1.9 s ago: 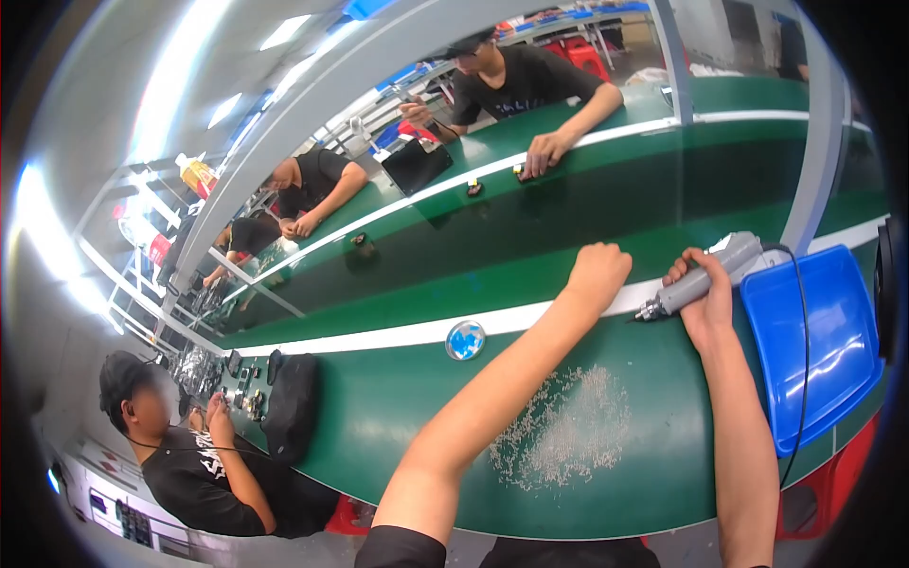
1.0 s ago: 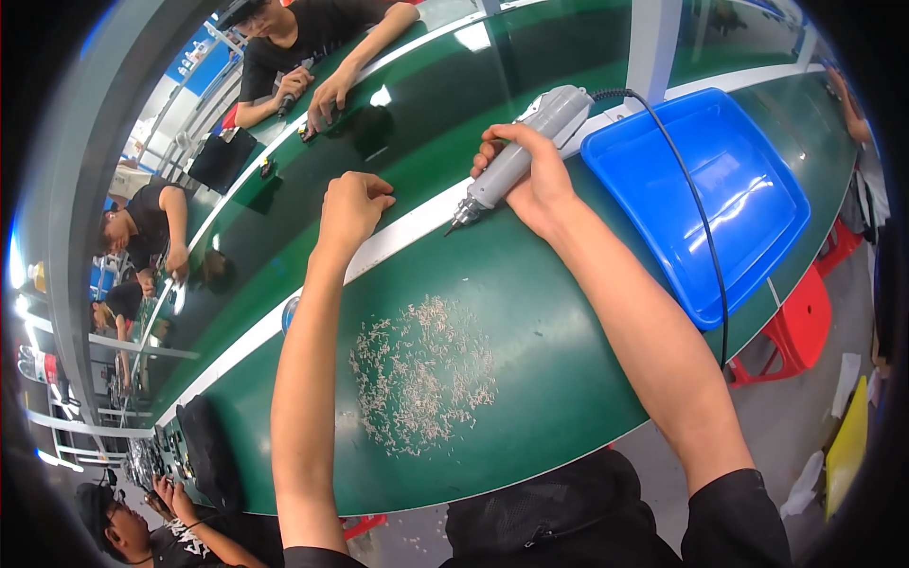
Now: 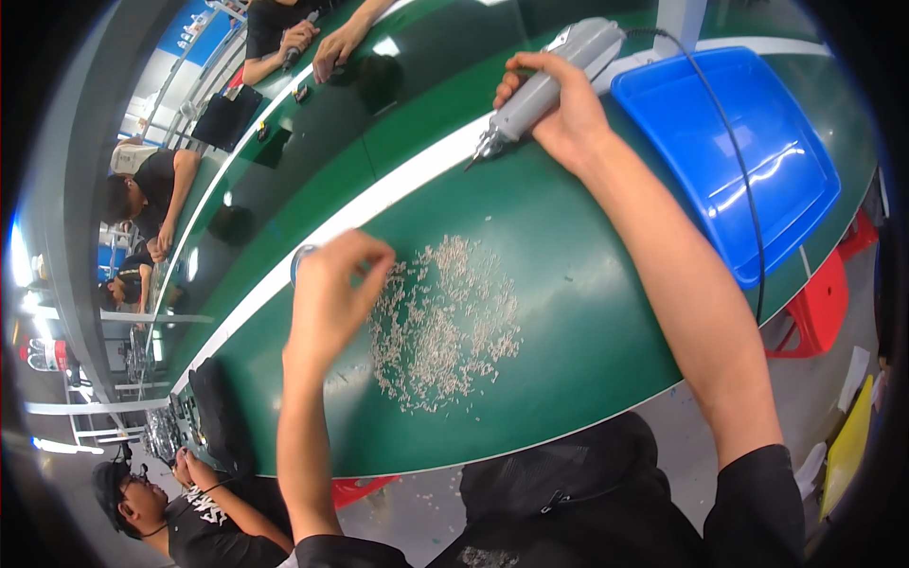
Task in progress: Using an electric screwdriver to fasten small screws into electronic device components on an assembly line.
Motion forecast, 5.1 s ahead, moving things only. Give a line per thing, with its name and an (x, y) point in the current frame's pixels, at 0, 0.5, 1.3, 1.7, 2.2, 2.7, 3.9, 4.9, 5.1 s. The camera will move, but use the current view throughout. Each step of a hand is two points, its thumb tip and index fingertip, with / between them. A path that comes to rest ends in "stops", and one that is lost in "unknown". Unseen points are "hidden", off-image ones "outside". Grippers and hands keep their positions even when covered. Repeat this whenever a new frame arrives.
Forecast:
left hand: (379, 263)/(378, 253) (285, 296)/(282, 291) (256, 255)/(255, 248) (248, 259)/(250, 254) (247, 269)/(251, 260) (240, 276)/(247, 265) (231, 287)/(237, 275) (226, 292)/(225, 286) (223, 291)/(223, 288)

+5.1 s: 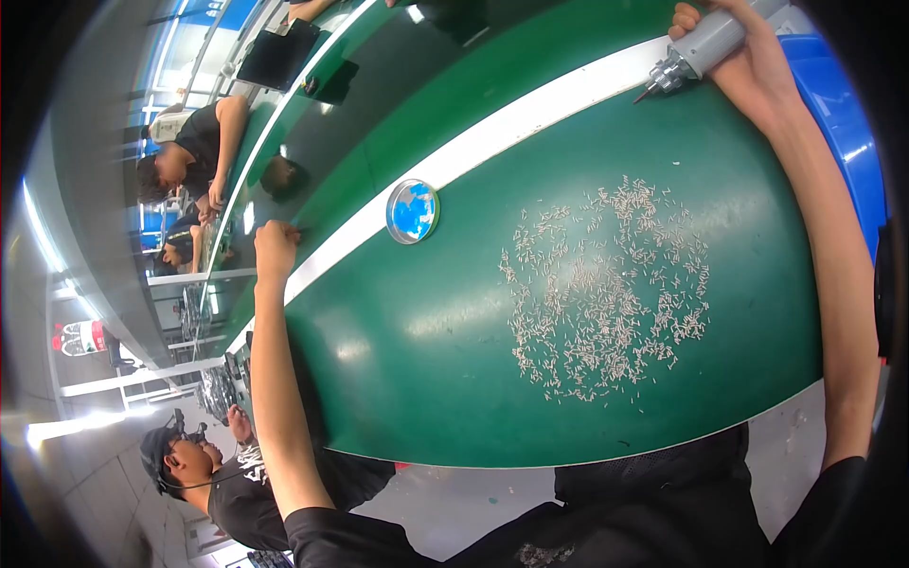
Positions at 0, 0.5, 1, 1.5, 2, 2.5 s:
grey electric screwdriver: (714, 34) (709, 36) (708, 37) (704, 36) (708, 18) (730, 48)
left hand: (293, 235)/(293, 232) (286, 235)/(288, 234) (326, 217)/(327, 208) (386, 218)/(384, 208) (364, 220)/(360, 210) unknown
right hand: outside outside/(691, 1) outside/(692, 0) outside/(686, 3) outside (715, 4)/(705, 17)

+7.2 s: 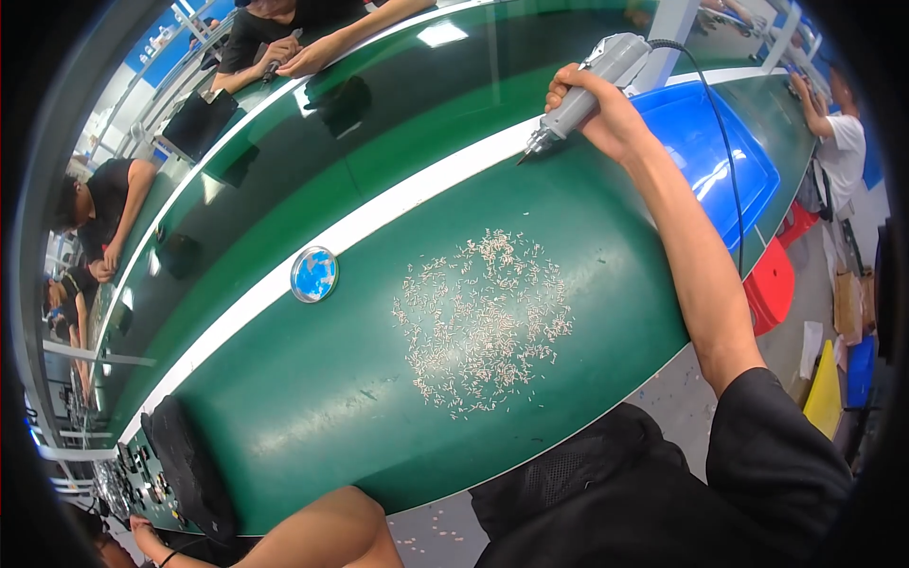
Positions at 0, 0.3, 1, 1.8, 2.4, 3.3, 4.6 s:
grey electric screwdriver: (587, 97) (588, 95) (597, 111) (581, 113) (579, 112) (578, 118) (571, 130)
right hand: (559, 72)/(557, 79) (567, 74)/(566, 78) (580, 79)/(569, 89) (552, 88)/(557, 105) (548, 87)/(555, 106) (549, 90)/(551, 106) (559, 90)/(554, 106)

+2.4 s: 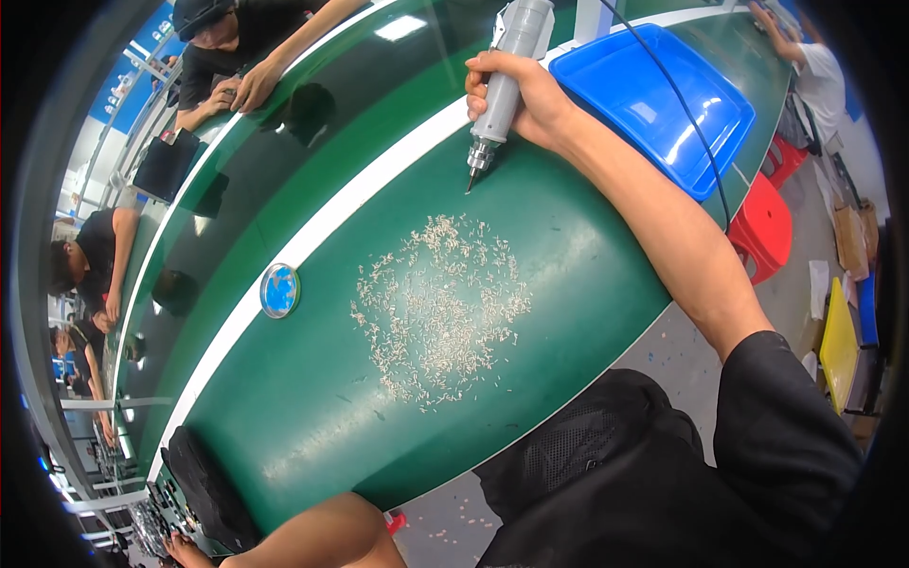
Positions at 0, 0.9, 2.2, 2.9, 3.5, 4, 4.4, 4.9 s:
grey electric screwdriver: (508, 80) (509, 85) (503, 99) (501, 105) (503, 104) (503, 109) (499, 83) (510, 96)
right hand: (470, 62)/(483, 79) (472, 64)/(479, 79) (481, 61)/(481, 78) (480, 65)/(481, 79) (477, 64)/(478, 79) (476, 65)/(478, 83) (467, 69)/(468, 87) (493, 69)/(491, 80)

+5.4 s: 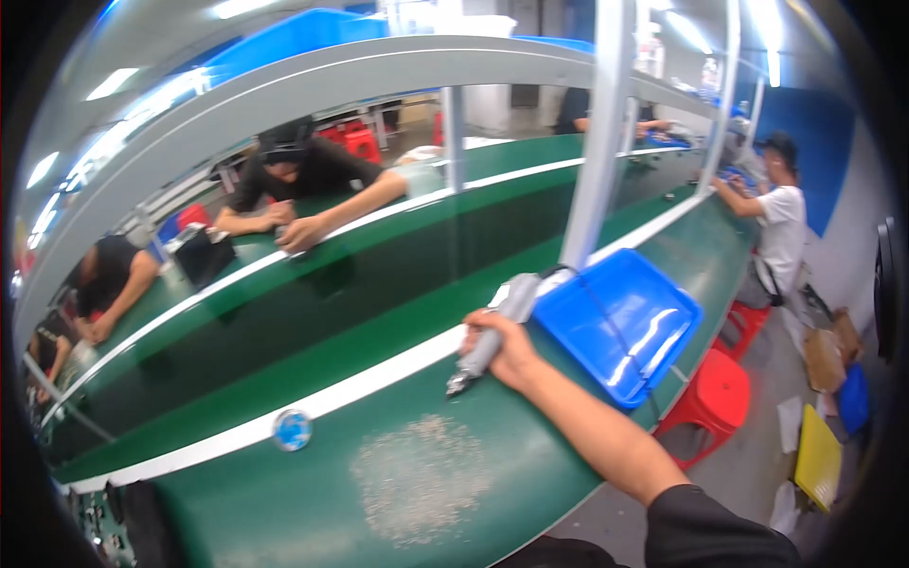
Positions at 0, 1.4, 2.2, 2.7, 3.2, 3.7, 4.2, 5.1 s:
grey electric screwdriver: (494, 332) (494, 332) (499, 329) (505, 325) (513, 321) (508, 329) (500, 333) (501, 332)
right hand: (475, 318)/(468, 323) (477, 315)/(470, 323) (494, 308)/(489, 314) (494, 305)/(489, 309) (502, 299)/(497, 301) (497, 308)/(491, 312) stops

